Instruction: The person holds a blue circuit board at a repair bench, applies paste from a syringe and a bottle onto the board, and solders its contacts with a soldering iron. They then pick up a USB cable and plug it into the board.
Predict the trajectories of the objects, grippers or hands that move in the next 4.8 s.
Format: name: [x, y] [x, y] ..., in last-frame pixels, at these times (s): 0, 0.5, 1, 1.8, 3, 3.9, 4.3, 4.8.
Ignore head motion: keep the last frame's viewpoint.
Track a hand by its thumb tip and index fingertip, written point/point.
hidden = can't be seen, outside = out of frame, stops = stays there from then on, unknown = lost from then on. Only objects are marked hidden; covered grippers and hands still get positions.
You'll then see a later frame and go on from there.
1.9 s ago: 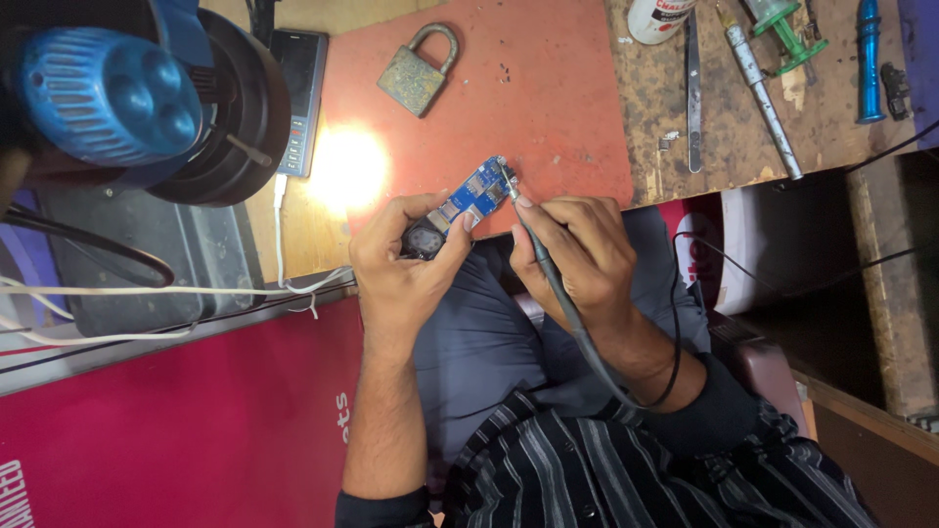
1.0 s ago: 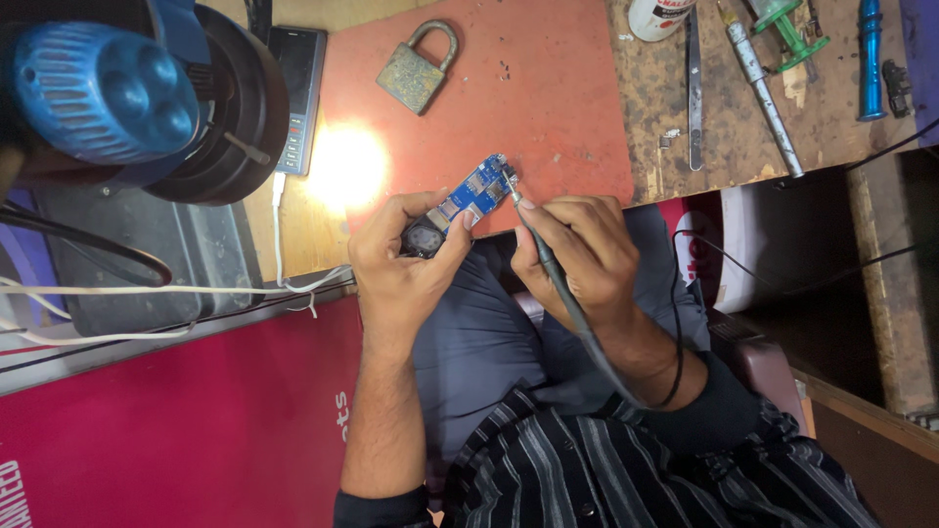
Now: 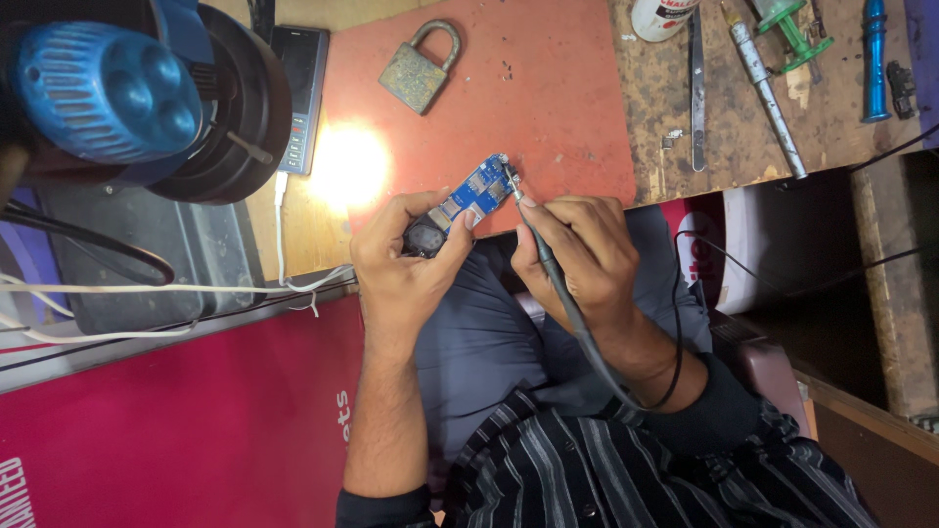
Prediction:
blue circuit board: [464, 202] [465, 202] [482, 185] [504, 183] stops
soldering iron: [549, 263] [553, 264] [579, 265] [603, 262] [597, 259] stops
left hand: [466, 214]/[443, 194] [466, 214]/[444, 194] [483, 197]/[463, 177] [507, 194]/[489, 170] stops
right hand: [523, 232]/[526, 203] [526, 231]/[530, 204] [551, 227]/[558, 205] [577, 221]/[585, 197] [572, 212]/[580, 191] stops

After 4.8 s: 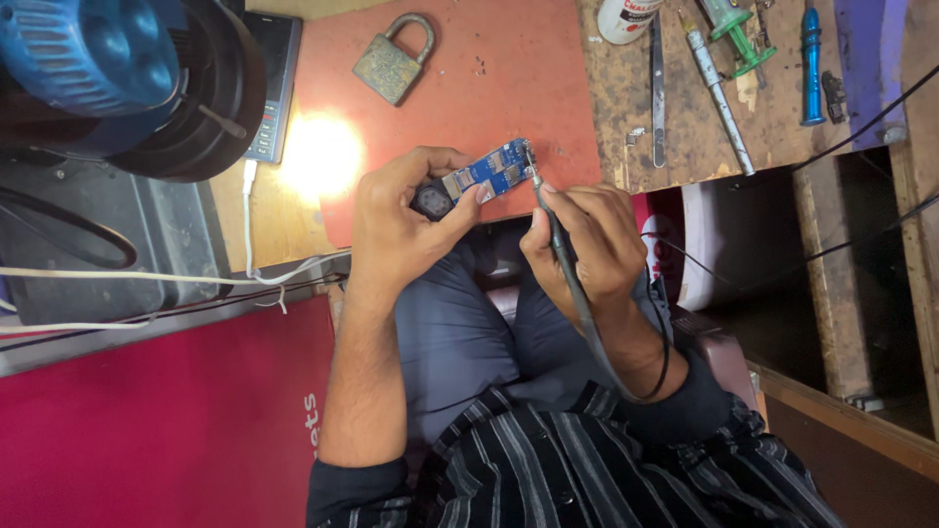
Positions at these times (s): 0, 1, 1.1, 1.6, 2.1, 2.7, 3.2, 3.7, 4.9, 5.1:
blue circuit board: [475, 177] [475, 177] [475, 177] [475, 177] [472, 176] [472, 177] [472, 177] [474, 175] [449, 156] [447, 154]
soldering iron: [563, 252] [561, 250] [561, 250] [558, 251] [558, 252] [552, 250] [557, 253] [570, 253] [731, 227] [732, 227]
left hand: [478, 190]/[459, 165] [478, 190]/[459, 166] [476, 189]/[459, 166] [476, 191]/[457, 166] [473, 188]/[456, 165] [473, 190]/[454, 165] [472, 189]/[453, 164] [473, 188]/[454, 164] [440, 156]/[431, 134] [439, 152]/[429, 132]
right hand: [540, 209]/[548, 187] [541, 205]/[548, 183] [539, 207]/[546, 185] [536, 209]/[544, 186] [536, 210]/[544, 186] [533, 204]/[539, 183] [535, 210]/[543, 188] [544, 210]/[556, 187] [726, 154]/[719, 132] [727, 153]/[715, 134]

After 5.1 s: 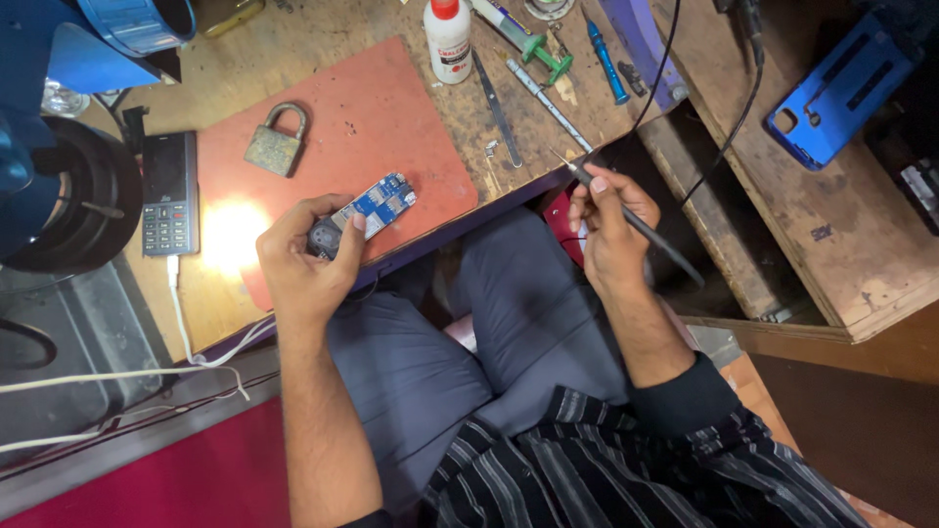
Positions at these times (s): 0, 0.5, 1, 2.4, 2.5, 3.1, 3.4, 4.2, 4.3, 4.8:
blue circuit board: [365, 214] [365, 214] [374, 219] [372, 226] [365, 229] [357, 218] [353, 211] [379, 231] stops
soldering iron: [622, 210] [625, 205] [600, 226] [493, 237] [487, 241] [481, 233] [477, 228] [480, 246] [479, 246] [473, 250]
left hand: [356, 214]/[344, 200] [359, 212]/[346, 198] [387, 230]/[358, 200] [386, 237]/[351, 208] [382, 239]/[348, 209] unknown
right hand: [594, 151]/[581, 139] [616, 140]/[593, 122] [567, 180]/[558, 162] [450, 217]/[450, 202] [441, 228]/[441, 206] unknown

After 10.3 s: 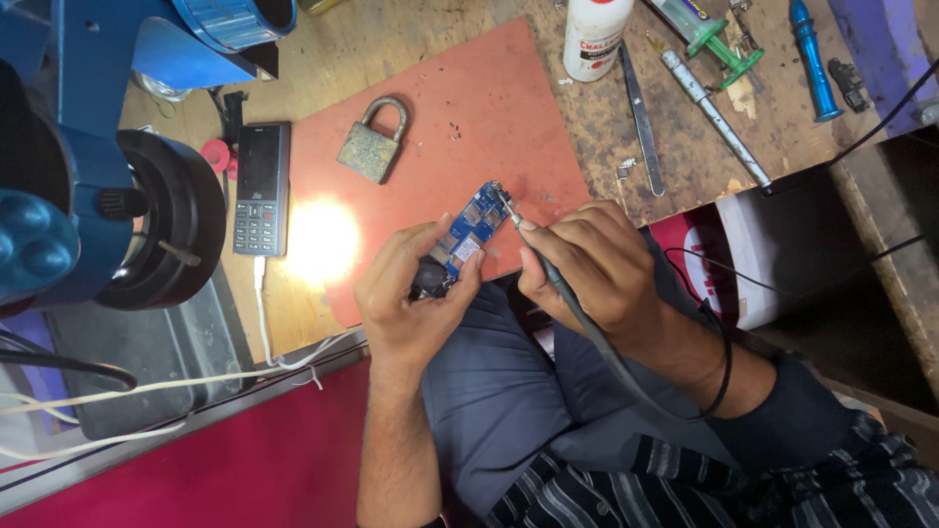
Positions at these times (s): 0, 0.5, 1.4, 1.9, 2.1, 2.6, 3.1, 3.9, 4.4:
soldering iron: [558, 279] [621, 268] outside outside outside outside [583, 280] [564, 282] [561, 287]
right hand: [529, 248]/[530, 227] [581, 221]/[590, 204] outside outside outside outside [546, 244]/[550, 215] [536, 251]/[538, 230] [535, 255]/[534, 233]

